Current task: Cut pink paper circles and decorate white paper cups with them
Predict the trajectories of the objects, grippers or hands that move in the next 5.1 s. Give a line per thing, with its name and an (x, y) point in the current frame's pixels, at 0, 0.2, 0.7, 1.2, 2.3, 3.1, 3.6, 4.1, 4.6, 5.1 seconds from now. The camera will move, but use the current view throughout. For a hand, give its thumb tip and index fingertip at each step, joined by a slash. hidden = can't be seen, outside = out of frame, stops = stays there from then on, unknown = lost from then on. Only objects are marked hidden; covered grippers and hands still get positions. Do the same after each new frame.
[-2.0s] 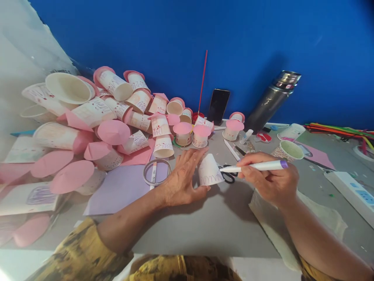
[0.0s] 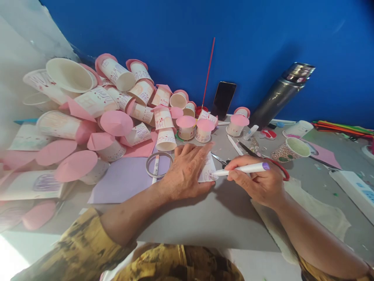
white paper cup with purple scribbles: (208, 170) (209, 171) (209, 164) (203, 145) (208, 156) (192, 138) (187, 136) (188, 134) (188, 136) (196, 143)
white marker with purple end: (241, 169) (237, 172) (252, 159) (233, 154) (228, 155) stops
long red paintbrush: (209, 73) (209, 73) (209, 73) (209, 73) (209, 73) (209, 73) (206, 76) (238, 65) (233, 81) (227, 88)
left hand: (213, 183)/(214, 146) (214, 183)/(215, 147) (212, 179)/(212, 143) (194, 157)/(195, 129) (207, 168)/(203, 143) (193, 145)/(188, 127) (187, 142)/(187, 128) (177, 129)/(189, 131) (179, 132)/(188, 129) (187, 143)/(192, 134)
right hand: (229, 170)/(226, 175) (224, 172)/(222, 174) (237, 158)/(234, 157) (243, 160)/(226, 153) (244, 145)/(236, 146) (217, 94)/(219, 91) (202, 88)/(204, 94) (221, 76)/(218, 84) (217, 89)/(214, 96) (213, 96)/(211, 101)

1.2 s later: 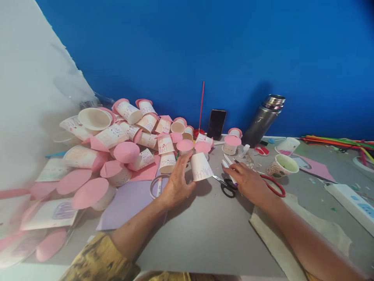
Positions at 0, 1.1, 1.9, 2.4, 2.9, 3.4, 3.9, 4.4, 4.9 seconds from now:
white paper cup with purple scribbles: (201, 167) (206, 177) (191, 162) (186, 160) (187, 159) (188, 161) (194, 166) (194, 165) (188, 155)
long red paintbrush: (202, 106) (202, 106) (202, 106) (201, 107) (225, 100) (223, 111) (218, 116) (222, 112) (238, 118)
left hand: (194, 179)/(193, 153) (206, 189)/(201, 165) (192, 169)/(187, 151) (186, 167)/(186, 152) (178, 156)/(188, 155) (180, 158)/(187, 153) (187, 168)/(191, 157) (190, 172)/(190, 157) (189, 169)/(177, 146)
right hand: (240, 178)/(224, 172) (238, 164)/(232, 164) (211, 122)/(212, 118) (198, 115)/(201, 120) (212, 107)/(211, 113) (210, 116)/(209, 121) (208, 122)/(206, 125) (209, 117)/(208, 120) (236, 121)/(233, 127)

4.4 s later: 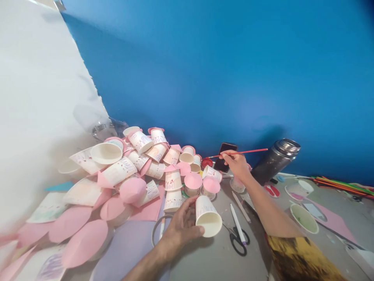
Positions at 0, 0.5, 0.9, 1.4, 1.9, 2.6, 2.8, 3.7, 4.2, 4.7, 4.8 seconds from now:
white paper cup with purple scribbles: (207, 216) (202, 203) (199, 203) (190, 202) (201, 213) (206, 222) (207, 216) (200, 210) (203, 214) stops
long red paintbrush: (238, 153) (271, 191) (276, 208) (281, 199) (251, 243) (240, 251) (246, 237) (300, 228) (282, 217) stops
left hand: (205, 231)/(202, 199) (203, 223)/(191, 189) (200, 224)/(187, 186) (194, 231)/(190, 187) (208, 245)/(198, 191) (200, 239)/(203, 199) (204, 242)/(198, 193) (191, 230)/(194, 194) (193, 235)/(199, 196) stops
right hand: (224, 154)/(221, 154) (262, 183)/(257, 186) (256, 198)/(250, 197) (267, 192)/(257, 187) (212, 235)/(214, 192) (207, 245)/(206, 202) (210, 253)/(212, 193) (257, 212)/(246, 212) (244, 211)/(241, 213) stops

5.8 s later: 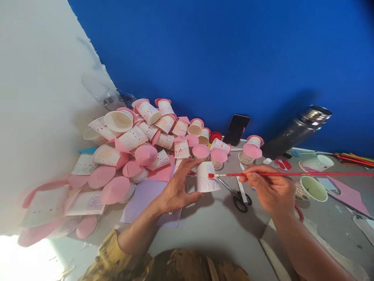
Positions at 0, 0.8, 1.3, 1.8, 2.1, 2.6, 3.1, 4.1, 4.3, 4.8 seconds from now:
long red paintbrush: (286, 174) (288, 174) (291, 173) (293, 174) (293, 173) (296, 172) (296, 172) (301, 173) (302, 174) (304, 173)
right hand: (245, 172)/(243, 174) (248, 171)/(245, 175) (255, 169)/(250, 173) (252, 171)/(247, 175) (252, 170)/(247, 174) (253, 169)/(249, 173) (257, 168)/(252, 171) stops

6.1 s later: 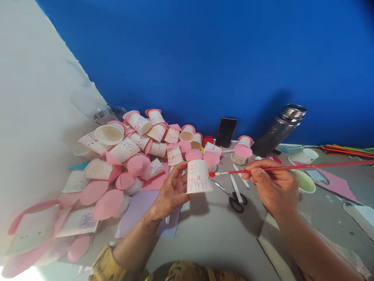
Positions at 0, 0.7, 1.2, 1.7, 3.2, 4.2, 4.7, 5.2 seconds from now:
long red paintbrush: (286, 168) (290, 168) (292, 168) (292, 170) (299, 176) (286, 176) (274, 172) (273, 177)
left hand: (196, 197)/(189, 164) (198, 198)/(192, 166) (198, 197)/(192, 164) (198, 199)/(193, 165) (199, 202)/(195, 166) (199, 198)/(199, 169) stops
right hand: (251, 166)/(247, 170) (246, 168)/(243, 173) (250, 167)/(246, 171) (245, 169)/(243, 174) (257, 165)/(246, 163) (244, 173)/(233, 165) (242, 174)/(234, 176) (236, 180)/(227, 183)

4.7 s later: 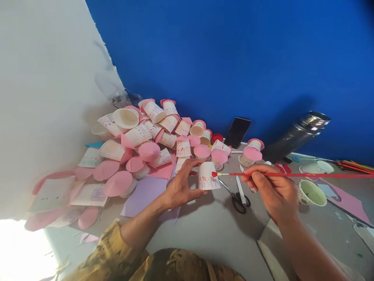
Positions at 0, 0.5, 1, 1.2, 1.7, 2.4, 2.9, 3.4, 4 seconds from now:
long red paintbrush: (289, 175) (288, 180) (289, 181) (290, 185) (292, 181) (294, 180) (295, 181) (296, 182) (298, 183)
right hand: (253, 173)/(244, 174) (247, 178)/(236, 181) (246, 179)/(237, 182) (246, 181)/(237, 183) (249, 178)/(240, 182) (250, 177)/(240, 180) (252, 177)/(243, 179) stops

